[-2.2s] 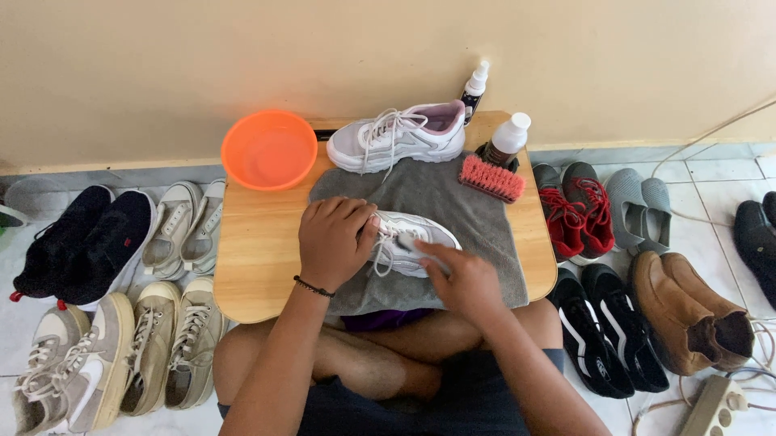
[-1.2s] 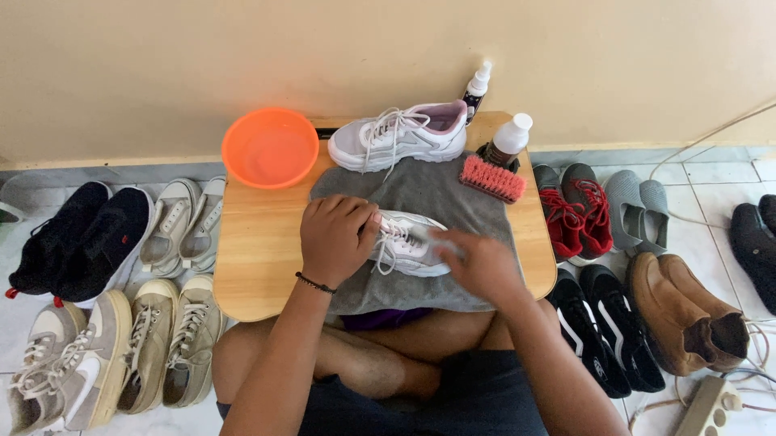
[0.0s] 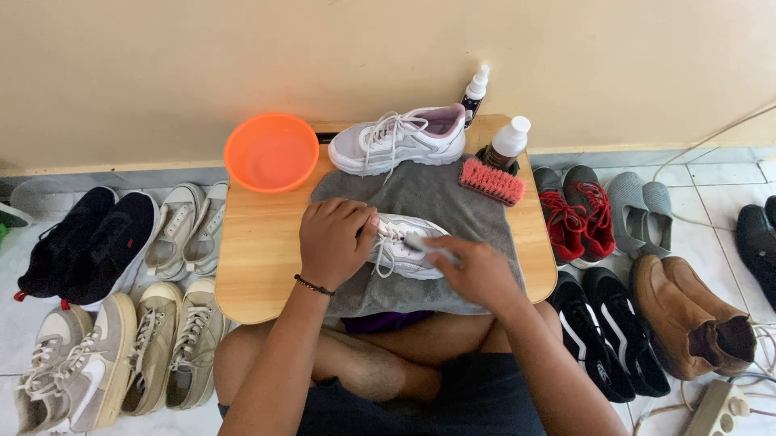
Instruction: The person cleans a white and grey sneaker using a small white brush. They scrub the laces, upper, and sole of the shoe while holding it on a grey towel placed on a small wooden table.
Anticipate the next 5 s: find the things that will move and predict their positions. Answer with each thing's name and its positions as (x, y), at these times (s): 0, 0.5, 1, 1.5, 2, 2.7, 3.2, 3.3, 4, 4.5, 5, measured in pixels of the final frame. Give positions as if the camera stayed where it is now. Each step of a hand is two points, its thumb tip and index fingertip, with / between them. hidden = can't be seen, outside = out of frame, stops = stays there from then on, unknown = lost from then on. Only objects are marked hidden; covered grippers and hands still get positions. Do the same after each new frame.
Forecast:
small white brush: (429, 247) (455, 247) (464, 247) (432, 265) (458, 246) (459, 243) (449, 257) (465, 243) (437, 266) (463, 246) (468, 239)
right hand: (436, 259)/(429, 246) (455, 258)/(449, 245) (468, 260)/(461, 245) (443, 280)/(434, 267) (461, 259)/(456, 247) (462, 261)/(452, 235) (459, 267)/(452, 258) (473, 254)/(466, 243) (451, 275)/(444, 270) (468, 250)/(461, 245) (475, 245)/(472, 241)

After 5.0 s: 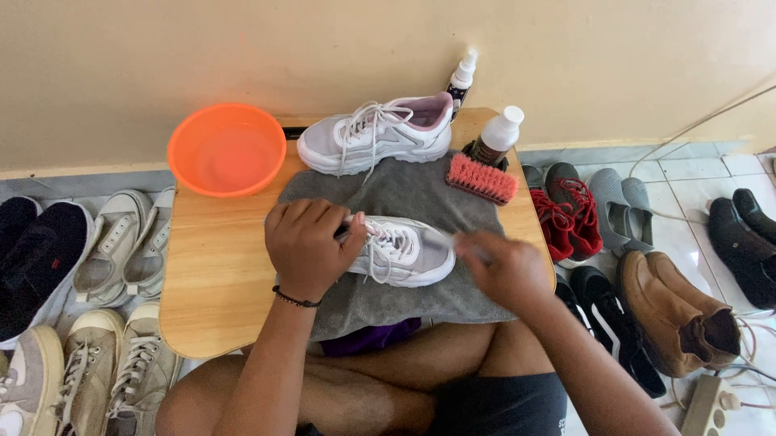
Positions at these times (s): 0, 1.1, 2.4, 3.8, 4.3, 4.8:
white and grey sneaker: (376, 248) (374, 243) (374, 238) (374, 210) (355, 198) (357, 198)
small white brush: (461, 246) (453, 273) (438, 289) (449, 243) (429, 249) (389, 262)
left hand: (361, 214)/(346, 214) (378, 240)/(362, 232) (380, 249)/(365, 243) (368, 291)/(337, 287) (348, 271)/(323, 267) (349, 273)/(327, 267)
right hand: (469, 252)/(466, 247) (455, 292)/(461, 270) (443, 302)/(439, 286) (445, 259)/(447, 234) (436, 252)/(433, 245) (373, 272)/(396, 258)

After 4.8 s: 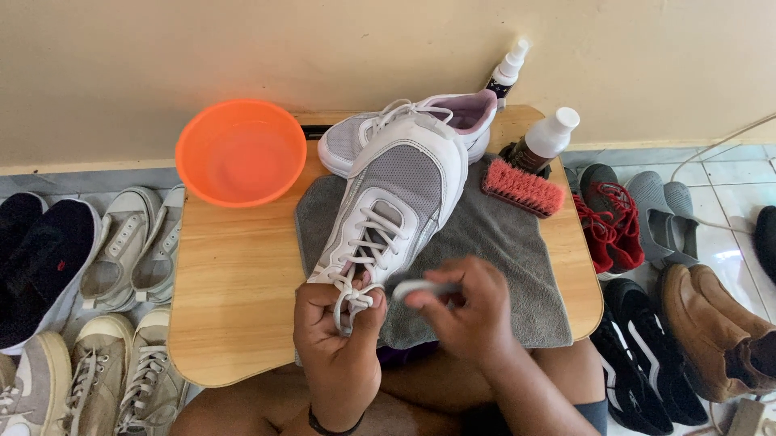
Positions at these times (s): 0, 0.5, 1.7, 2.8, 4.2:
white and grey sneaker: (388, 218) (389, 216) (372, 213) stops
small white brush: (422, 289) (416, 289) (403, 283) (405, 261) (390, 279)
left hand: (378, 305)/(353, 297) (377, 306)/(355, 304) (361, 299)/(341, 297) (369, 301)/(349, 293) (359, 298)/(339, 287)
right hand: (404, 301)/(429, 284) (397, 302)/(428, 285) (386, 298)/(414, 278) (437, 234)/(443, 255) (410, 255)/(427, 283)

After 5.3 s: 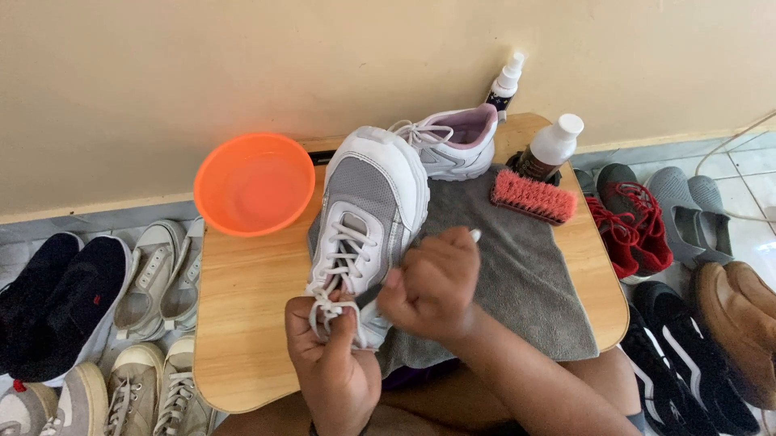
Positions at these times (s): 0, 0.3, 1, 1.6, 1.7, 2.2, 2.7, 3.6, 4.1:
small white brush: (378, 297) (377, 296) (380, 293) (381, 299) (396, 268) (381, 295) (394, 267) (381, 275) (432, 241)
left hand: (349, 316)/(332, 307) (349, 317)/(331, 308) (350, 314)/(334, 307) (355, 316)/(335, 311) (362, 318)/(342, 310) (355, 311)/(339, 306) (356, 311)/(340, 305) (357, 308)/(338, 300) (367, 307)/(352, 299)
right hand: (396, 269)/(413, 295) (397, 268)/(417, 297) (406, 255)/(415, 284) (404, 265)/(420, 293) (424, 236)/(431, 258) (405, 259)/(421, 291) (422, 237)/(427, 259) (406, 243)/(411, 264) (464, 200)/(472, 234)

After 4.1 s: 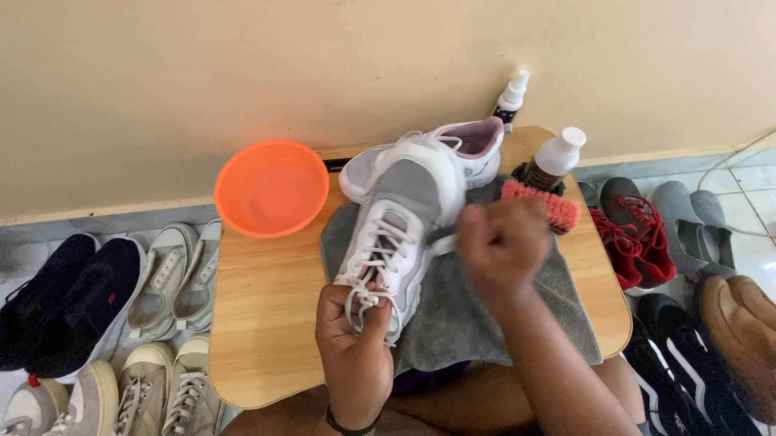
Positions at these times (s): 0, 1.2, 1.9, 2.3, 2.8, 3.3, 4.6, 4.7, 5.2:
white and grey sneaker: (394, 233) (370, 259) (387, 270) (390, 267) (389, 267) (399, 259) (394, 259) (400, 259) (415, 256)
small white brush: (445, 245) (507, 240) (493, 241) (481, 237) (472, 238) (474, 241) (479, 255) (491, 258) (521, 249)
left hand: (383, 305)/(368, 297) (373, 301)/(361, 277) (404, 286)/(397, 265) (408, 286)/(400, 262) (407, 285)/(398, 261) (411, 267)/(402, 246) (361, 296)/(315, 218) (369, 287)/(308, 216) (385, 257)/(315, 222)
right hand: (476, 207)/(484, 238) (503, 246)/(498, 236) (486, 246)/(489, 237) (473, 243)/(483, 237) (461, 245)/(479, 239) (465, 247)/(485, 239) (438, 281)/(485, 224) (450, 281)/(499, 227) (502, 253)/(519, 227)

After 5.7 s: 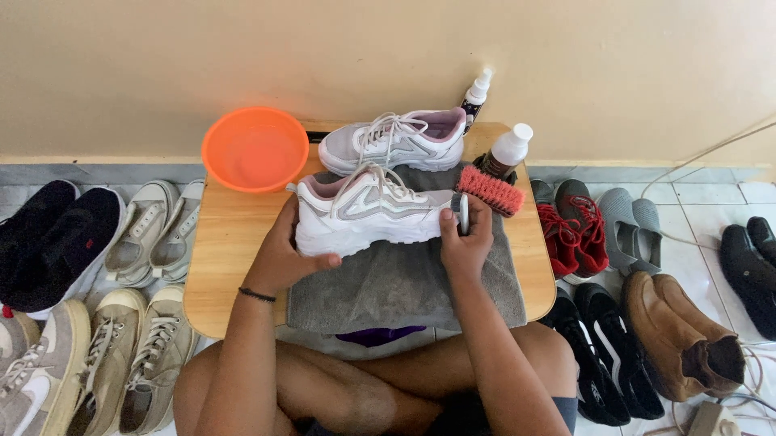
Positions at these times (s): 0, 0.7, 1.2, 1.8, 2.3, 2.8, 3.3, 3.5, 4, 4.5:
small white brush: (462, 213) (468, 203) (450, 246) (444, 245) (454, 232) (445, 236) (475, 217) (489, 209) (464, 203) (469, 209)
left hand: (342, 265)/(308, 192) (360, 247)/(310, 201) (359, 243)/(312, 203) stops
right hand: (448, 208)/(466, 197) (471, 221)/(470, 206) (449, 264)/(453, 236) (444, 262)/(443, 238) (458, 247)/(454, 223) (454, 251)/(444, 227) (477, 228)/(476, 211) (489, 218)/(490, 207) (470, 212)/(467, 218) (481, 225)/(475, 224)

